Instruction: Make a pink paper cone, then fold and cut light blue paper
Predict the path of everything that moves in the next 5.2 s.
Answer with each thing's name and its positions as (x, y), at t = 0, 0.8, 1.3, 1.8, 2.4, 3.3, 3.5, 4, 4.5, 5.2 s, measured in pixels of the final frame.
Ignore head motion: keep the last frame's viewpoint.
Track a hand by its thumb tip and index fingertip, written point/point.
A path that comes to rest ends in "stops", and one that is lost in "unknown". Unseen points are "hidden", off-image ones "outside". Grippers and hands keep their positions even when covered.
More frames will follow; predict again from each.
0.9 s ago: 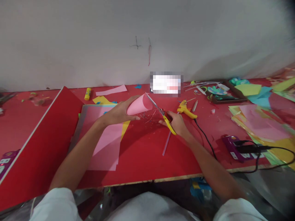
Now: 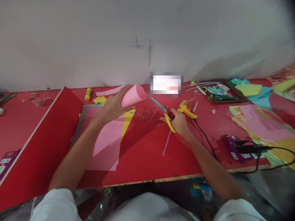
pink paper cone: (130, 98) (131, 107) (143, 117) (142, 113) (142, 108) (142, 107) (142, 108) (127, 105) (117, 100) (126, 106)
scissors with yellow and red handles: (165, 110) (155, 117) (155, 119) (156, 121) (156, 121) (156, 121) (156, 121) (155, 118) (152, 117) (137, 128)
left hand: (136, 107)/(132, 86) (137, 112)/(138, 96) (143, 119)/(151, 106) (144, 105)/(139, 112) (134, 98)/(133, 97) (137, 99)/(135, 99) (136, 100)/(135, 99) (123, 92)/(125, 93) (111, 85)/(115, 87) (124, 91)/(129, 94)
right hand: (159, 117)/(170, 118) (160, 123)/(159, 115) (155, 123)/(154, 121) unknown

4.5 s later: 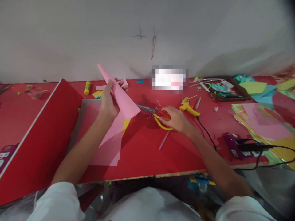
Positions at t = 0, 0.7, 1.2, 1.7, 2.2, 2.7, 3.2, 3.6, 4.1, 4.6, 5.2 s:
pink paper cone: (119, 95) (128, 101) (147, 111) (155, 106) (150, 107) (151, 110) (150, 110) (151, 110) (151, 110) stops
scissors with yellow and red handles: (155, 113) (139, 124) stops
yellow hot glue gun: (187, 106) (187, 106) (187, 106) (187, 106) (187, 105) (185, 103) (168, 110) (166, 112) (166, 113) (169, 110) (168, 111)
left hand: (112, 78)/(117, 81) (126, 86)/(131, 89) (146, 95)/(152, 97) (159, 112)/(158, 105) (153, 106)/(154, 106) (155, 109)/(155, 107) (155, 108)/(154, 106) (157, 109)/(155, 108) (157, 109)/(155, 104) (155, 111)/(154, 101) (156, 112)/(155, 105)
right hand: (160, 119)/(160, 113) (154, 113)/(155, 120) (151, 115)/(153, 115) (158, 114)/(159, 112) (189, 109)/(190, 107) (186, 110)/(188, 103) (166, 114)/(167, 114) (165, 116)/(165, 117) (165, 117)/(165, 117) (166, 114)/(165, 112) (164, 115)/(164, 114)

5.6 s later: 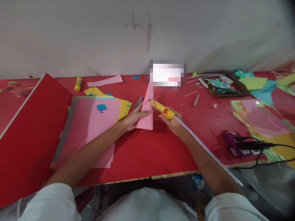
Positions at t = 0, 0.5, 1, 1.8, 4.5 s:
left hand: (152, 111)/(150, 101) (151, 109)/(150, 101) (151, 111)/(145, 96) (151, 111)/(148, 96) unknown

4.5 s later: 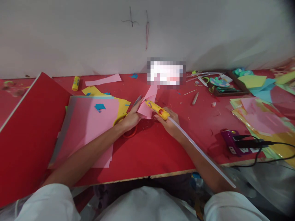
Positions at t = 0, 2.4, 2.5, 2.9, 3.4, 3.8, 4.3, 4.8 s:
yellow hot glue gun: (158, 110) (160, 108) (159, 108) (157, 111) (161, 110) (168, 103) (179, 102) (183, 103)
right hand: (155, 115)/(159, 116) (157, 113)/(159, 113) (157, 113)/(158, 113) (154, 117)/(156, 116) (158, 115)/(159, 113) (166, 108)/(169, 104) (181, 108)/(182, 102) (161, 114)/(164, 111)

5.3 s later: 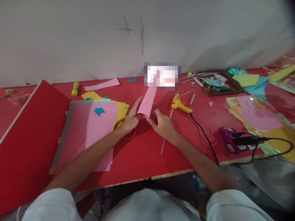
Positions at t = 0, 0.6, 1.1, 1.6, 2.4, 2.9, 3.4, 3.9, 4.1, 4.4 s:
pink paper cone: (149, 98) (150, 93) (140, 105) (140, 104) (140, 104) (140, 104) (141, 105) (146, 102) stops
left hand: (143, 117)/(146, 98) (151, 120)/(149, 97) (142, 105)/(142, 104) (139, 102)/(137, 103) (139, 102)/(138, 103) (138, 101)/(138, 103) (139, 103)/(140, 104) (141, 104)/(142, 103) (138, 101)/(138, 102) (134, 99)/(133, 102)
right hand: (146, 119)/(152, 117) (160, 116)/(158, 114) (167, 110)/(163, 108) (164, 105)/(165, 107) (158, 113)/(157, 106) (160, 109)/(161, 109) (165, 113)/(158, 109) (161, 109)/(163, 114) (162, 108)/(168, 114) (160, 110)/(165, 115)

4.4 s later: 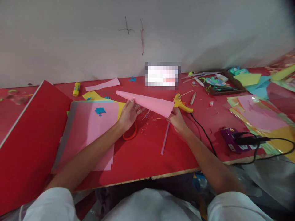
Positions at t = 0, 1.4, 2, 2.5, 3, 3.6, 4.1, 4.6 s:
left hand: (134, 98)/(134, 102) (133, 98)/(131, 102) (132, 98)/(132, 101) (133, 98)/(132, 102) (134, 98)/(132, 104) (136, 100)/(135, 103) (139, 103)/(139, 103) (141, 104)/(139, 103)
right hand: (160, 110)/(165, 114) (163, 107)/(165, 103) (161, 109)/(166, 107) (163, 108)/(163, 105) (163, 115)/(158, 115) (166, 111)/(162, 111) (169, 107)/(165, 103) unknown

